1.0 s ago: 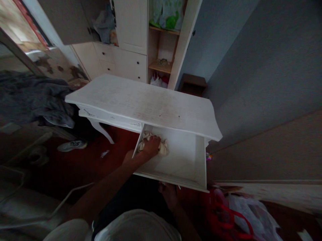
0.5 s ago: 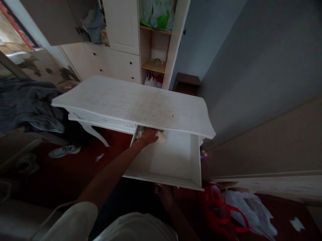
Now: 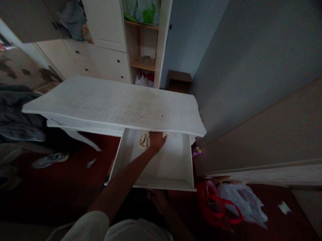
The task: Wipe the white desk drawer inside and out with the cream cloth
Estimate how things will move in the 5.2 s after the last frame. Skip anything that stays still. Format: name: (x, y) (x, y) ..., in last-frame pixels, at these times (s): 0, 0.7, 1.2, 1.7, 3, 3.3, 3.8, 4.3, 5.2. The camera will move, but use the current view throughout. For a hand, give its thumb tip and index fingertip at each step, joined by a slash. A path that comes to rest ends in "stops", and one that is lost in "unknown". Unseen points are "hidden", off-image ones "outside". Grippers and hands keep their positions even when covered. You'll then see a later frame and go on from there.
cream cloth: (149, 139) (173, 150) (175, 168) (176, 159) hidden (135, 164) (131, 162) (132, 144) (138, 135)
left hand: (164, 135)/(161, 132) (184, 152)/(184, 147) (187, 182)/(191, 175) (193, 153)/(188, 151) unknown

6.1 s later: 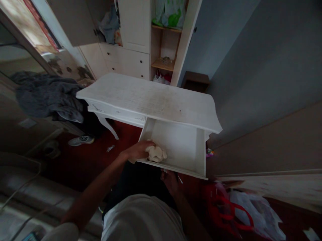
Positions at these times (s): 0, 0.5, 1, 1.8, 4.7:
cream cloth: (154, 153) (154, 151) (170, 155) (156, 149) (191, 141)
left hand: (147, 154)/(156, 149) (150, 164)/(157, 152) (184, 168)/(188, 164) (166, 157)/(171, 154) (194, 142)/(199, 138)

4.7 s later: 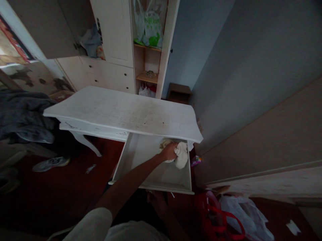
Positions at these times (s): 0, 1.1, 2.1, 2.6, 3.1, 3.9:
cream cloth: (177, 153) hidden (140, 115) stops
white desk drawer: (155, 163) (155, 163) (156, 161) (156, 161) (155, 155) (158, 141)
right hand: (152, 191)/(150, 189) (152, 190)/(150, 189) (157, 191)/(149, 195) (158, 189)/(149, 191) (155, 172)/(148, 176) (161, 137)/(156, 142)

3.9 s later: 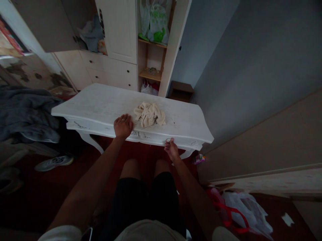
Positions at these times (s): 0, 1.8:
left hand: (131, 121)/(133, 117) (158, 113)/(148, 105)
right hand: (172, 137)/(166, 142) (200, 123)/(198, 124)

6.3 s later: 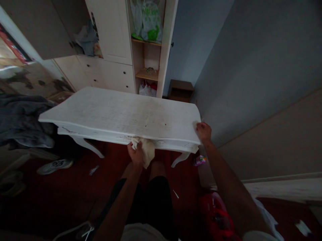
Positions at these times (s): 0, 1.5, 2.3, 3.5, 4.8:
cream cloth: hidden (155, 169) (150, 118) stops

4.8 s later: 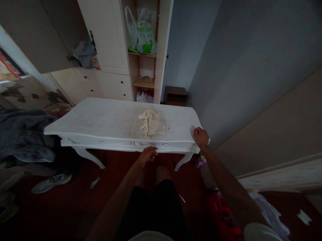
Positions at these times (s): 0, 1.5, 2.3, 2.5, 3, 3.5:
white desk drawer: (164, 146) (164, 163) (168, 169) stops
left hand: (157, 148)/(157, 150) (169, 182)/(170, 191) (169, 195)/(167, 210) (170, 195)/(169, 207) (169, 196)/(172, 199) (169, 198)/(171, 200)
right hand: (196, 130)/(194, 132) (196, 130)/(195, 132) (195, 130)/(195, 132) (194, 130)/(194, 132) (155, 131)/(157, 111) (145, 131)/(144, 117)

